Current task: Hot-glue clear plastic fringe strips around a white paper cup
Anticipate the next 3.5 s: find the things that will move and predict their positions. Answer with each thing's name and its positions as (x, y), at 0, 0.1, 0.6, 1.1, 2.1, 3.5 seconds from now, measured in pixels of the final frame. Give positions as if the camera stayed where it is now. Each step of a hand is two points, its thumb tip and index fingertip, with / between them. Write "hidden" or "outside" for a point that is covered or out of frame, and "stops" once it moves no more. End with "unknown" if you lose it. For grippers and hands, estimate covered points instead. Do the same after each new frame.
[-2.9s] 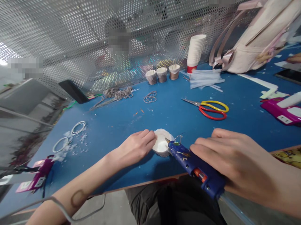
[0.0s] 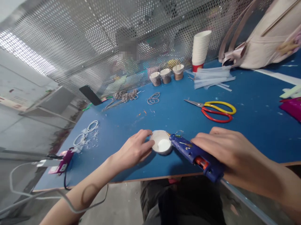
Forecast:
white paper cup with fringe: (161, 142) (162, 141) (165, 136) (166, 134) (148, 127) (148, 127)
blue hot glue gun: (198, 157) (198, 156) (204, 149) (197, 142) (167, 106) (174, 104)
left hand: (150, 145)/(153, 145) (151, 145)/(153, 145) (156, 146)/(162, 138) (159, 143)/(166, 139) (134, 115)/(138, 116) (144, 121)/(141, 121)
right hand: (198, 152)/(196, 156) (201, 151)/(197, 156) (204, 145)/(201, 147) (198, 142)/(197, 144) (175, 109)/(173, 106) (189, 113)/(196, 108)

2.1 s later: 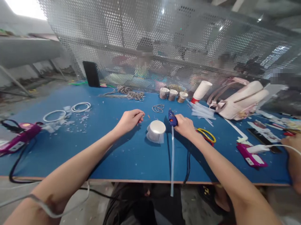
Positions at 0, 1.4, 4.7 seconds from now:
blue hot glue gun: (173, 119) (179, 120) (179, 120)
left hand: (143, 114)/(145, 117) (147, 124)/(146, 122) unknown
right hand: (175, 124)/(173, 121) (187, 131)/(190, 129) (172, 130)/(174, 139)

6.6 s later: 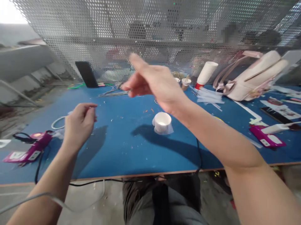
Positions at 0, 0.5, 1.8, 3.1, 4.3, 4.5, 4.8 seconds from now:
white paper cup with fringe: (163, 122) (161, 122) (156, 127) (158, 129) (160, 122) (159, 122) (157, 123)
left hand: (95, 110)/(98, 105) (162, 131)/(157, 112) (158, 131)/(151, 116) (158, 137)/(155, 126) (152, 128)/(153, 121) (149, 128)/(151, 121) (146, 126)/(149, 120)
right hand: (133, 47)/(123, 82) (169, 111)/(165, 113) (162, 126)/(161, 119) (166, 124)/(166, 123) (169, 125)/(165, 124) (171, 124)/(166, 122) (170, 125)/(165, 125)

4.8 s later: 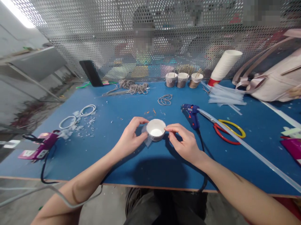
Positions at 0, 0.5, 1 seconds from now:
left hand: (145, 130)/(149, 124) (153, 141)/(154, 142) (152, 139)/(153, 142)
right hand: (171, 132)/(165, 132) (163, 137)/(158, 138) (163, 139)/(158, 139)

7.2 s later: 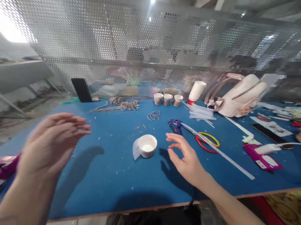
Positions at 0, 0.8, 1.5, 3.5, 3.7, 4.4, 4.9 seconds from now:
white paper cup with fringe: (147, 146) (144, 146) (137, 140) (112, 123) stops
clear pleated plastic sheet: (201, 112) (201, 112) (201, 112) (131, 98) (133, 138) (120, 166) (121, 170)
short piece of grey twine: hidden hidden hidden (122, 75) (131, 85) (147, 103) (153, 109)
right hand: (172, 151)/(169, 139) (150, 159)/(149, 139) (213, 169)/(211, 175) (171, 55)/(158, 57) (158, 101)/(152, 103) (136, 138)/(133, 133) (151, 92)/(148, 93)

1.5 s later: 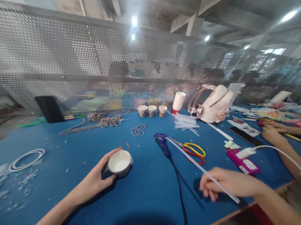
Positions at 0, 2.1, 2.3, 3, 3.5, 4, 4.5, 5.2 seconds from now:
white paper cup with fringe: (120, 164) (87, 147) stops
clear pleated plastic sheet: (185, 121) (96, 128) (105, 173) (97, 205) (98, 210) (100, 210) (108, 199) (107, 183)
short piece of grey twine: hidden (93, 96) (106, 104) (130, 118) (138, 123) (131, 126) (127, 128) (127, 128)
left hand: (115, 173)/(119, 149) (52, 145)/(71, 131) (80, 201)/(95, 162) (76, 197)/(88, 188) (69, 211)/(86, 198) (71, 201)/(88, 186) (69, 198)/(82, 180) (51, 211)/(58, 185)
right hand: (204, 186)/(203, 195) (140, 77)/(123, 81) (137, 121)/(129, 124) (119, 161)/(114, 155) (134, 106)/(131, 107) (127, 112)/(130, 111) (109, 177)/(104, 172) (149, 172)/(139, 170)

